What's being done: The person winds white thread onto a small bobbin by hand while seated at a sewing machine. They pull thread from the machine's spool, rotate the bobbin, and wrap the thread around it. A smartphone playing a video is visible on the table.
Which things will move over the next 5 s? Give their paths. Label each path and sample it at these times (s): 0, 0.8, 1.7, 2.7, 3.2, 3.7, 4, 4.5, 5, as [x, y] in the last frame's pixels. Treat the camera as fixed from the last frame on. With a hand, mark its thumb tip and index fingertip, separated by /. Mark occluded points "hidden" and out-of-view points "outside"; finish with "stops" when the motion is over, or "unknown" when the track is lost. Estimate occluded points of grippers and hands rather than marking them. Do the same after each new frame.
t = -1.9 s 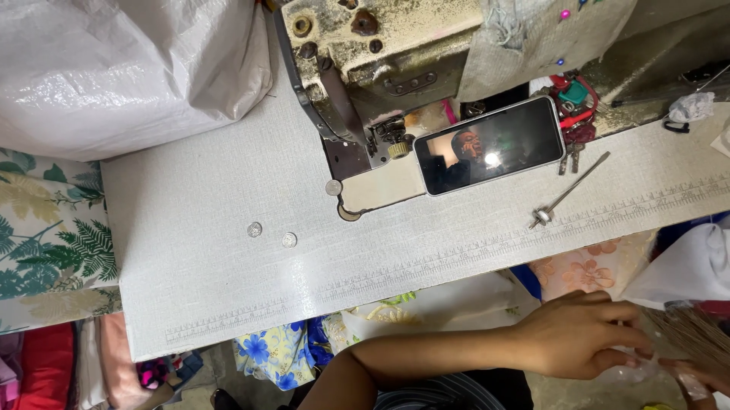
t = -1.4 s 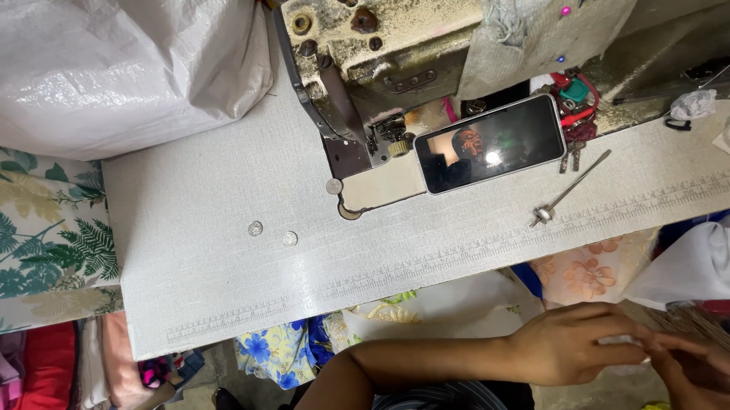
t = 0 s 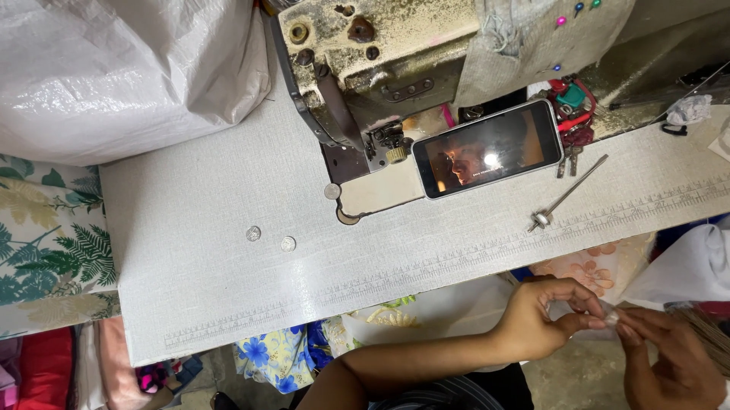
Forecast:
small clear plastic bag: [605, 318] [611, 342] [574, 310] [563, 328] [544, 385] [532, 374] [532, 340] [544, 352] [516, 336]
black elastic band: [674, 130] [674, 130] [674, 130] [588, 325] [581, 360] [562, 387] [552, 372] [535, 345] [517, 317]
left hand: [600, 317]/[599, 316] [613, 358]/[638, 338] [550, 295]/[596, 306] [551, 314]/[577, 337] [552, 373]/[566, 375] [536, 356]/[552, 376] [527, 337]/[546, 347] [545, 357]/[539, 353] [525, 295]/[527, 278]
right hand: [625, 325]/[623, 315] [631, 348]/[633, 342] [694, 182]/[693, 158] [584, 329]/[600, 320] [601, 352]/[589, 360] [571, 387]/[559, 390] [570, 368]/[563, 319] [534, 363]/[536, 327] outside/[504, 355]

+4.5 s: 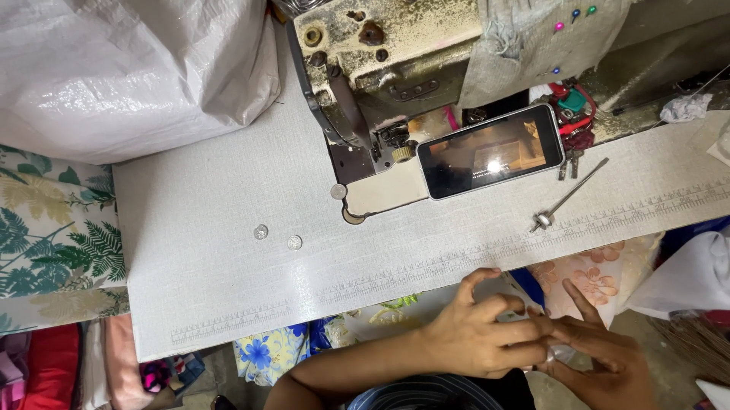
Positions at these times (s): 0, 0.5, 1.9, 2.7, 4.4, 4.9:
small clear plastic bag: [545, 347] [517, 330] [543, 338] [538, 327] hidden hidden
black elastic band: [536, 337] [519, 309] [572, 346] [546, 342] hidden hidden
left hand: [546, 350]/[540, 347] [526, 290]/[529, 273] [540, 324]/[547, 334] [541, 366]/[533, 375] [489, 260]/[474, 234] [521, 276]/[521, 258]
right hand: [535, 360]/[537, 323] outside/[506, 349] [621, 401]/[598, 370] [558, 357]/[545, 351] unknown

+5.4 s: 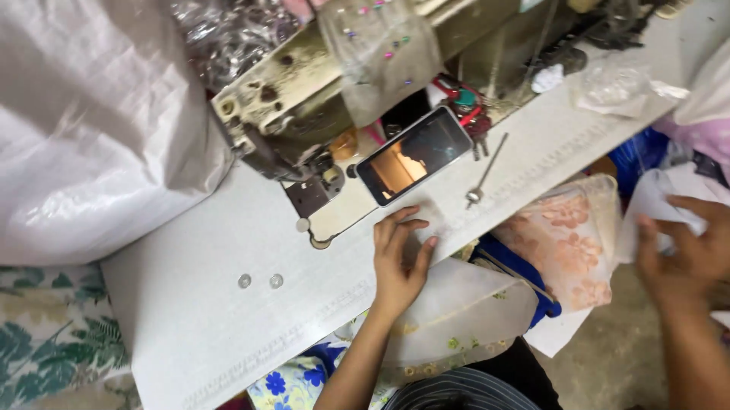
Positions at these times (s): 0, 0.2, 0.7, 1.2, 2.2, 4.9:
metal rod with bobbin: [486, 174] [486, 174] [468, 179] [465, 171] stops
left hand: [432, 237]/[428, 226] [429, 238]/[424, 227] [458, 231]/[449, 203] [224, 296]/[219, 280] [288, 350]/[258, 324] outside
right hand: [648, 214]/[655, 228] [529, 177]/[522, 169] [479, 168]/[465, 173] [456, 189]/[455, 188] [250, 264]/[240, 268] unknown

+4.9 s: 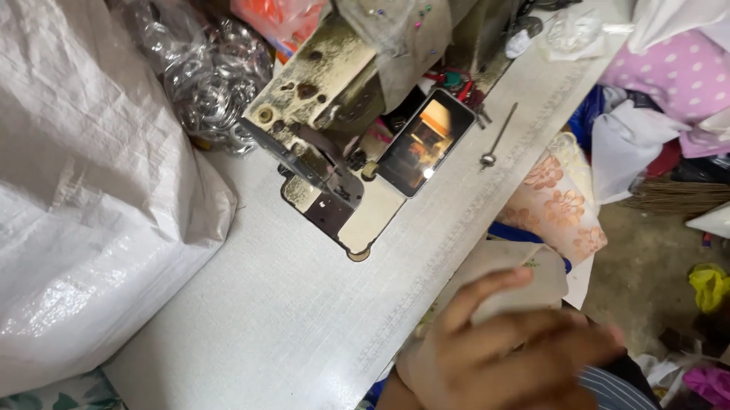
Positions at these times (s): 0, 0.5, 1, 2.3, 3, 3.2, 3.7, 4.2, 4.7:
metal rod with bobbin: [498, 138] [498, 138] [498, 138] [587, 96] outside outside outside outside outside
left hand: [564, 363]/[604, 354] [597, 365]/[590, 341] [557, 265]/[546, 262] [609, 127]/[578, 60] [649, 7]/[646, 4] outside [623, 0]/[615, 4] [673, 40]/[657, 48] [701, 81]/[692, 97]

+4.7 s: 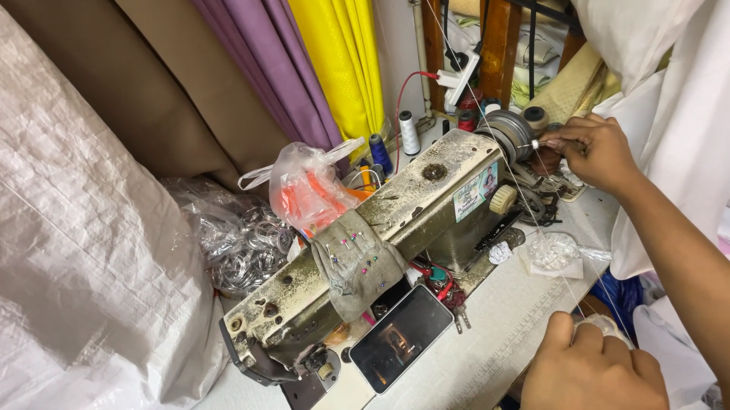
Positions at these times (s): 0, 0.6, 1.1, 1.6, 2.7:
left hand: [623, 363]/[617, 377] [626, 357]/[613, 356] [629, 364]/[615, 365] [624, 362]/[614, 367] [633, 375]/[621, 376]

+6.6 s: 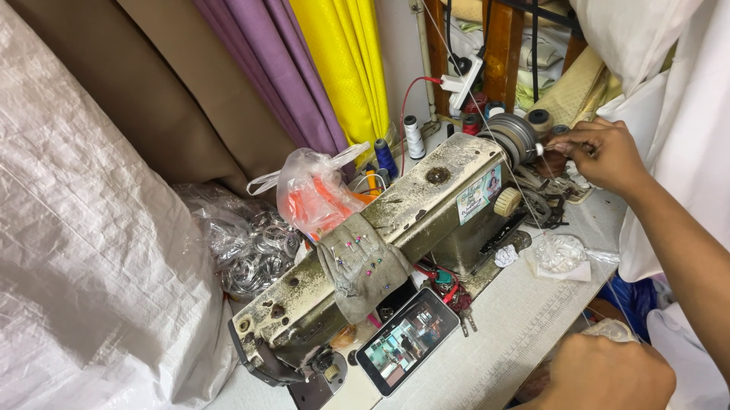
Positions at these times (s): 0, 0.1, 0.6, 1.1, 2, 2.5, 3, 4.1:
metal rod with bobbin: [550, 149] [550, 149] [550, 153] [548, 147] [550, 151] [546, 162] stops
left hand: [631, 380]/[627, 377] [630, 379]/[628, 376] [631, 377]/[629, 374] [627, 379]/[624, 368] [630, 379]/[630, 373] [622, 380]/[626, 372] [617, 375]/[617, 365] [624, 375]/[621, 371]
right hand: [560, 147]/[549, 140] [560, 148]/[548, 142] [558, 152]/[548, 145] [556, 145]/[546, 140] [558, 150]/[549, 142] [558, 163]/[544, 154] stops

